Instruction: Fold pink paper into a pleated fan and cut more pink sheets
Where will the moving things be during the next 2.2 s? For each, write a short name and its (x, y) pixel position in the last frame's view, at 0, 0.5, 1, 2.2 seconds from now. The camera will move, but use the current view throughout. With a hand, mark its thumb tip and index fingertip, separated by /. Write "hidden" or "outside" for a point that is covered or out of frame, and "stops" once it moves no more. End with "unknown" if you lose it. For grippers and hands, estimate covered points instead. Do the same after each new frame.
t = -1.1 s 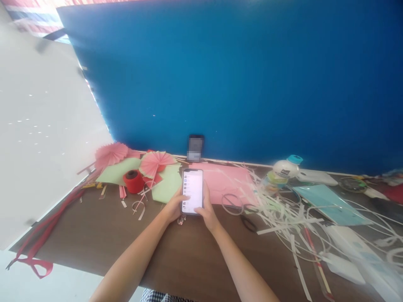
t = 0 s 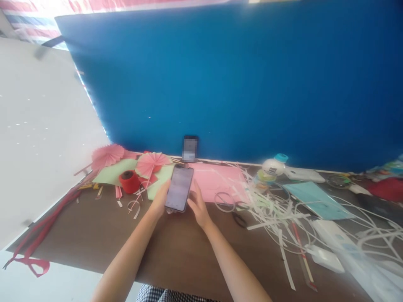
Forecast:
large black smartphone: (179, 189) (84, 207) (86, 210) (113, 188)
left hand: (171, 179)/(176, 179) (70, 200)/(70, 198) (74, 202)/(73, 209) (193, 159)/(181, 152)
right hand: (189, 198)/(196, 180) (190, 196)/(193, 182) (190, 195)/(192, 183) (186, 198)/(185, 191)

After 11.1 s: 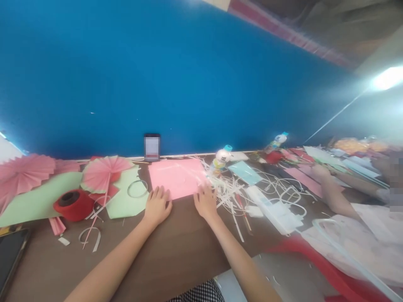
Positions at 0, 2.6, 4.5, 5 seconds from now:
pink paper sheet: (178, 178) (169, 202) (181, 198) (178, 198)
left hand: (169, 201)/(169, 190) (151, 197)/(154, 190) (154, 197)/(157, 182) (158, 195)/(160, 190)
right hand: (196, 194)/(198, 185) (187, 191)/(186, 182) (197, 188)/(195, 189) unknown

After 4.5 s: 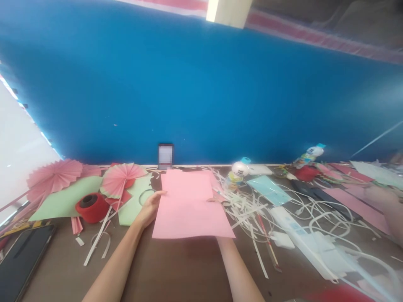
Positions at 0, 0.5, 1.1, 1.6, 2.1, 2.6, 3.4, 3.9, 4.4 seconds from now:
pink paper sheet: (191, 211) (187, 212) (185, 190) (183, 190) (183, 189) (186, 193) (192, 199) stops
left hand: (163, 207)/(166, 192) (168, 205)/(169, 200) (166, 199)/(166, 201) (169, 200)/(160, 185) (165, 195)/(160, 187) (165, 195)/(163, 191) (164, 195)/(166, 195) stops

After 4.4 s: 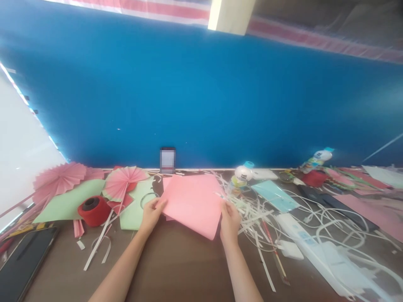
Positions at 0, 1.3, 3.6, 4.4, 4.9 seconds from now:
pink paper sheet: (193, 206) (192, 206) (181, 188) (193, 194) (189, 195)
left hand: (166, 201)/(168, 202) (166, 201)/(167, 203) (157, 197)/(159, 198) (168, 202)/(167, 211) (165, 200)/(168, 199)

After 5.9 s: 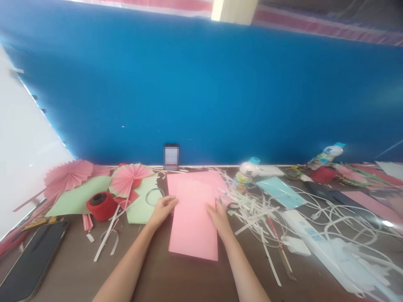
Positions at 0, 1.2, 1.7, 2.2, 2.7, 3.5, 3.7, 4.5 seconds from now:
pink paper sheet: (195, 220) (196, 221) (197, 225) (196, 228) (197, 231) (195, 237) (194, 237) (191, 222)
right hand: (207, 203)/(206, 197) (212, 198)/(211, 199) (214, 200)/(213, 199) (216, 200)/(215, 200) (213, 200)/(212, 200) (216, 200)/(213, 201) (217, 200)/(214, 202) (206, 201)/(204, 204)

